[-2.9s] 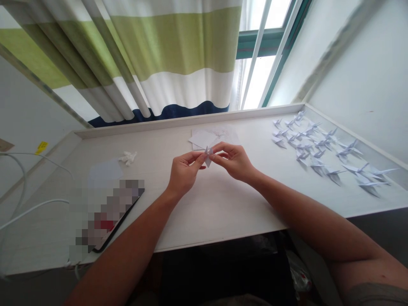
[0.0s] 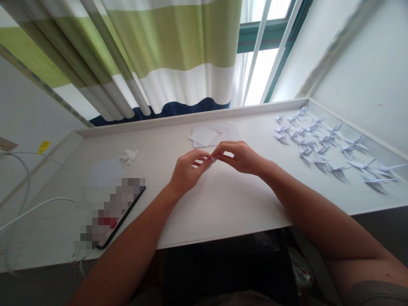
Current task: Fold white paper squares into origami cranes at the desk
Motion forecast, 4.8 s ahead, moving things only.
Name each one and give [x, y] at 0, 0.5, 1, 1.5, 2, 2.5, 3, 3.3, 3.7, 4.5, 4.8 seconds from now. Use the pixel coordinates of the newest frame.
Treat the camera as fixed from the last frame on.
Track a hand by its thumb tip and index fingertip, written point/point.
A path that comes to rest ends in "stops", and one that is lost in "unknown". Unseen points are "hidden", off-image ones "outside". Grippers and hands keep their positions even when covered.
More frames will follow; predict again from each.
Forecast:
left hand: [215, 160]/[213, 159] [213, 159]/[212, 161] [216, 158]/[207, 152] [215, 158]/[206, 150] [213, 156]/[203, 144] [208, 156]/[207, 143] [210, 158]/[213, 155] [209, 156]/[211, 156] [214, 158]/[215, 156] [216, 158]/[215, 158] [211, 152]/[209, 152]
right hand: [213, 158]/[213, 161] [214, 157]/[214, 162] [211, 158]/[212, 155] [210, 160]/[211, 160] [211, 157]/[210, 155] [212, 158]/[212, 157] [212, 159]/[212, 159] [212, 160]/[211, 156] [212, 158]/[212, 161] [213, 151]/[214, 156] [210, 152]/[210, 150]

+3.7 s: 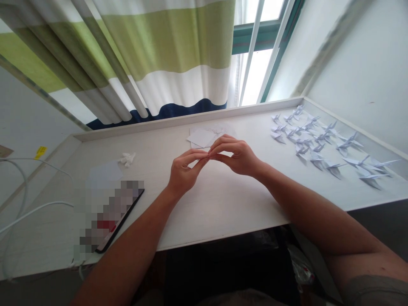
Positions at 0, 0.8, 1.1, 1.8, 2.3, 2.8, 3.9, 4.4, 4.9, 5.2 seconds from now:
white origami crane: [208, 155] [209, 163] [205, 157] [208, 163] [207, 168] [205, 171] [207, 171] [209, 164] [208, 161] [208, 157]
left hand: [211, 159]/[212, 157] [213, 158]/[213, 159] [208, 152]/[206, 153] [213, 160]/[212, 161] [213, 164]/[210, 168] [211, 161]/[209, 169] [217, 165]/[212, 171] [217, 165]/[214, 164] [215, 161]/[214, 166] [215, 162]/[211, 163]
right hand: [209, 159]/[209, 161] [210, 152]/[212, 157] [207, 153]/[207, 151] [208, 158]/[208, 154] [211, 162]/[213, 161] [209, 163]/[211, 162] [209, 161]/[211, 164] [207, 155]/[213, 160] [205, 153]/[214, 160] [208, 148]/[213, 155]

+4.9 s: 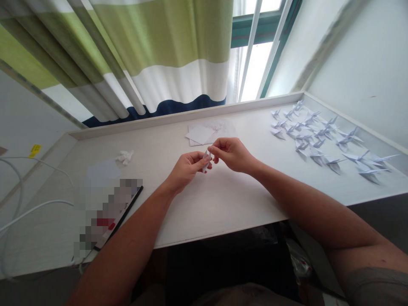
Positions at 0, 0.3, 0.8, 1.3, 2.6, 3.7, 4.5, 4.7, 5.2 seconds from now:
left hand: [214, 157]/[213, 163] [214, 159]/[210, 160] [215, 164]/[208, 165] [214, 164]/[209, 165] [214, 161]/[205, 164] [209, 154]/[209, 149] [208, 156]/[205, 150] [208, 156]/[207, 147] [206, 152]/[203, 148]
right hand: [203, 150]/[213, 157] [207, 145]/[212, 152] [205, 160]/[215, 162] [207, 156]/[212, 160] [212, 140]/[213, 152] [206, 158]/[213, 159] [206, 158]/[210, 156] [207, 158]/[209, 153] [207, 154]/[210, 149]

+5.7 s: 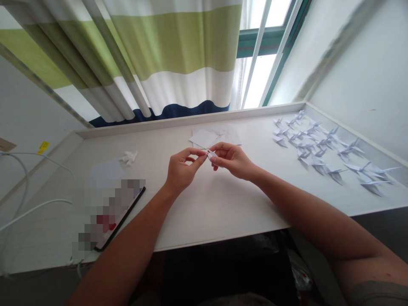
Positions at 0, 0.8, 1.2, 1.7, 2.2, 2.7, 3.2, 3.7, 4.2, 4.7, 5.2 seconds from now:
left hand: [208, 156]/[205, 155] [209, 157]/[210, 157] [209, 157]/[208, 156] [209, 157]/[210, 159] [209, 157]/[209, 158] [211, 157]/[210, 155] [211, 158]/[208, 159] [211, 157]/[209, 158] [216, 161]/[215, 158] [208, 155]/[206, 157] [212, 157]/[206, 150]
right hand: [209, 160]/[209, 155] [209, 157]/[210, 157] [210, 157]/[210, 158] [210, 157]/[210, 157] [210, 157]/[210, 157] [211, 157]/[211, 157] [210, 158]/[212, 158] [210, 155]/[213, 158] [212, 148]/[213, 151] [211, 160]/[205, 154] [209, 157]/[207, 152]

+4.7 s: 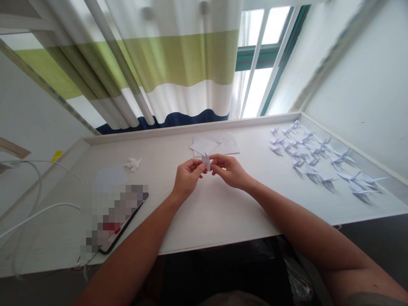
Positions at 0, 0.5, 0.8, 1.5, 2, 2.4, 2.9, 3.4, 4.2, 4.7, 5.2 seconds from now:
white origami crane: [207, 162] [208, 163] [209, 162] [314, 187] [324, 188] [319, 189] [318, 185] stops
white paper square: [204, 145] [204, 145] [204, 145] [204, 145] [204, 145] [204, 145] [204, 145] [204, 145] [204, 151] [201, 155] [209, 157]
left hand: [208, 163]/[206, 165] [211, 166]/[206, 159] [211, 165]/[206, 159] [312, 184]/[307, 181] [293, 183]/[289, 182] [269, 185]/[267, 183] [189, 170]/[189, 166] [185, 180]/[183, 172] [193, 159]/[194, 151] [195, 151]/[188, 151] [204, 157]/[201, 153]
right hand: [210, 168]/[205, 162] [209, 165]/[207, 160] [208, 165]/[209, 160] [315, 189]/[311, 189] [324, 191]/[326, 184] [322, 185]/[323, 186] [210, 164]/[210, 156] [211, 167]/[210, 163] [205, 159]/[204, 155] [205, 149]/[205, 153] [214, 153]/[218, 155]

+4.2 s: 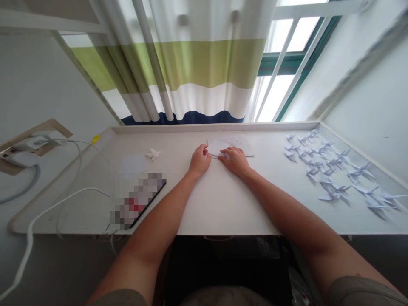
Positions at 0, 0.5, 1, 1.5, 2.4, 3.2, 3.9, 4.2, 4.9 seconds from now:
white paper square: [218, 150] [217, 152] [225, 154] [225, 155] [225, 163] [227, 161] [226, 166] [227, 164] [228, 163]
left hand: [208, 156]/[209, 148] [212, 148]/[205, 147] [222, 154]/[217, 151] [221, 155]/[216, 153] [225, 160]/[220, 158] [228, 159]/[224, 157] [228, 158]/[221, 168] [230, 158]/[222, 165] [232, 161]/[226, 167]
right hand: [219, 157]/[218, 154] [222, 147]/[221, 151] [232, 151]/[234, 154] [233, 154]/[230, 151] [229, 164]/[227, 158] [229, 158]/[229, 160] [229, 154]/[229, 163] [230, 153]/[230, 161] [232, 149]/[231, 159]

